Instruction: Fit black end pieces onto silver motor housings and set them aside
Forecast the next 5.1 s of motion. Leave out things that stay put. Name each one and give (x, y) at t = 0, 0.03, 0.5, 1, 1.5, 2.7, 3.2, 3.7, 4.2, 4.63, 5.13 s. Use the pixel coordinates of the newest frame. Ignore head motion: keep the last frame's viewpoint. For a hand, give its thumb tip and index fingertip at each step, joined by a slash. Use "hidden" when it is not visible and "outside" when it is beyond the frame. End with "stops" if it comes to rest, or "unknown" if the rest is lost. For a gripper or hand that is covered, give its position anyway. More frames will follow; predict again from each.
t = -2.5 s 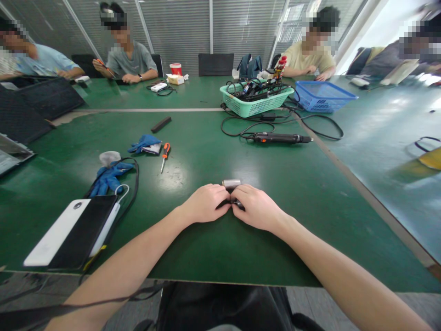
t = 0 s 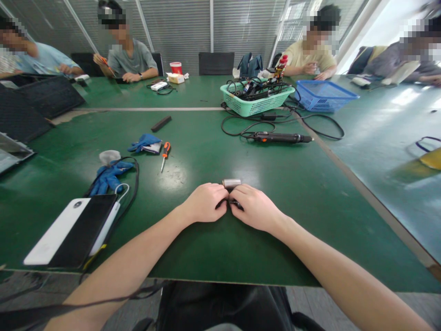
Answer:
silver motor housing with black end: (235, 202) (235, 202) (233, 203) (231, 203) (231, 203) (270, 176) (298, 168) (303, 168) (303, 169) (302, 169) (298, 180)
left hand: (225, 203)/(224, 203) (224, 203)/(224, 204) (221, 203)/(222, 204) (220, 203)/(221, 204) (219, 204)/(221, 204) (222, 201)/(225, 202) (221, 201)/(224, 202) (221, 202)/(224, 202) (222, 201)/(225, 202) (221, 202)/(224, 202) (220, 196)/(221, 197)
right hand: (234, 203)/(234, 205) (234, 203)/(234, 205) (233, 204)/(232, 206) (232, 204)/(230, 207) (231, 204)/(230, 207) (266, 179)/(265, 178) (288, 170)/(293, 171) (294, 169)/(299, 171) (295, 169)/(301, 172) (293, 169)/(298, 171) (253, 175)/(252, 168)

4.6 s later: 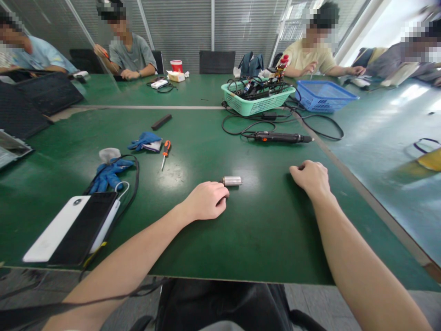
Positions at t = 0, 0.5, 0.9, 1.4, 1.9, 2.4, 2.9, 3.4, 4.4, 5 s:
silver motor housing with black end: (302, 168) (299, 179) (299, 179) (300, 176) (307, 178) (318, 180) stops
silver motor housing with black end: (232, 181) (232, 181) (231, 181) (231, 181) (231, 181) (229, 181) (230, 186) (231, 189) stops
left hand: (222, 200)/(225, 200) (221, 194)/(222, 195) (220, 188)/(221, 181) (219, 188)/(222, 181) (219, 188)/(221, 181) (220, 187)/(222, 180) (222, 191)/(225, 185) (223, 192)/(223, 190) (225, 195)/(223, 194) (225, 195)/(225, 195)
right hand: (294, 168)/(298, 171) (254, 173)/(253, 166) (238, 184)/(231, 172) (299, 182)/(300, 182) (289, 173)/(298, 163) (230, 187)/(224, 176) (229, 190)/(228, 186) (233, 194)/(227, 188) (234, 196)/(227, 190) (232, 195)/(230, 192)

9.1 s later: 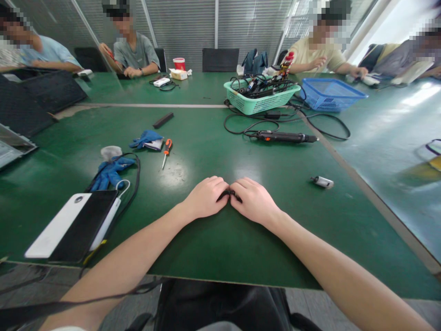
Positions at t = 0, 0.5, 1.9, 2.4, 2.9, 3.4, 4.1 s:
silver motor housing with black end: (234, 193) (233, 193) (233, 192) (233, 193) (232, 193) (233, 193) (264, 175)
right hand: (233, 194)/(232, 196) (233, 194)/(232, 197) (232, 194)/(231, 196) (230, 195)/(230, 196) (231, 194)/(230, 196) (232, 194)/(231, 196) (261, 176)/(260, 176)

